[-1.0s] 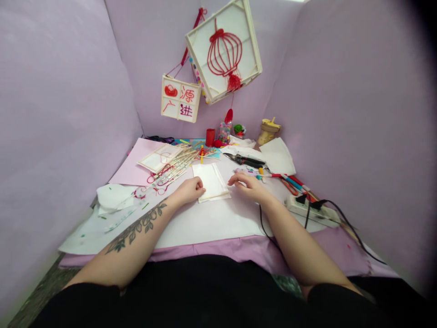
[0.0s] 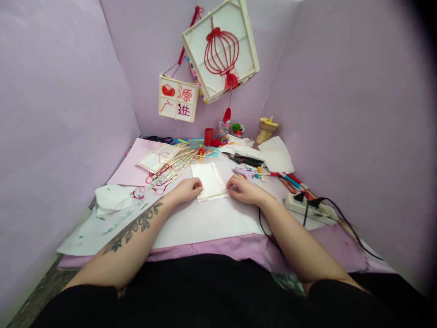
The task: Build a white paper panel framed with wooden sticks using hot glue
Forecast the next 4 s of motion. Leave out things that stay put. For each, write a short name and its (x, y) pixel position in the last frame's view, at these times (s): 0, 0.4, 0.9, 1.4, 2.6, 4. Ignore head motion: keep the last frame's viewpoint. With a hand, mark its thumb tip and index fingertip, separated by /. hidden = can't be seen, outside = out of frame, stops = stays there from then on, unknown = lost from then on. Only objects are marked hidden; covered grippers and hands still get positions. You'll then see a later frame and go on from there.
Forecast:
left hand: (202, 190)/(201, 190) (201, 188)/(202, 190) (214, 180)/(217, 181) (222, 182)/(219, 180) (213, 181)/(223, 187) (215, 181)/(224, 186)

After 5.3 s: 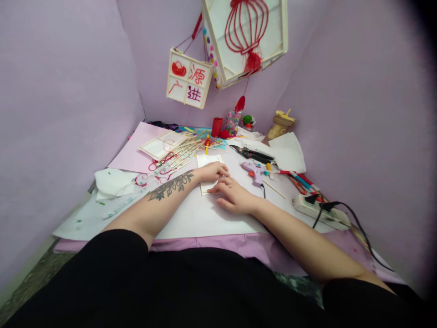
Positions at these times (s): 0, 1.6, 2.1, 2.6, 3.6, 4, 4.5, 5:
lavender hot glue gun: (253, 169) (261, 157) (253, 170) (245, 181) (237, 183) (241, 183) (243, 182) (247, 181)
right hand: (217, 202)/(210, 193) (257, 166)/(262, 166) (253, 179)/(248, 181) (242, 189)/(246, 194) (233, 191)/(241, 198) (236, 191)/(244, 198) (239, 190)/(248, 198) (242, 189)/(253, 198)

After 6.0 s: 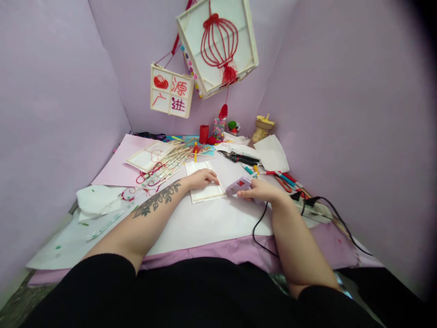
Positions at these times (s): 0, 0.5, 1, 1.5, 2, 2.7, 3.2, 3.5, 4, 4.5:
lavender hot glue gun: (240, 185) (239, 186) (237, 186) (231, 188) (220, 191) (217, 191) (232, 187) (222, 191) (225, 190) (232, 187)

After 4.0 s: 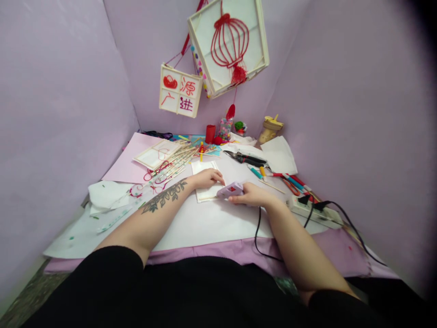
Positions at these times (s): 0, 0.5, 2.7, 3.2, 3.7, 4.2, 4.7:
lavender hot glue gun: (231, 190) (238, 188) hidden (245, 187) (243, 184) (240, 181) (224, 187)

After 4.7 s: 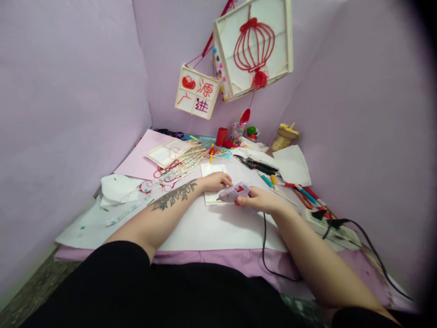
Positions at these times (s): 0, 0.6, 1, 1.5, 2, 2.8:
lavender hot glue gun: (235, 191) (224, 191) (224, 192) (224, 191) (229, 191) (242, 189)
right hand: (235, 200)/(238, 205) (221, 200)/(230, 204) (222, 200)/(230, 203) (221, 200)/(230, 204) (226, 199)/(235, 204) (239, 196)/(248, 200)

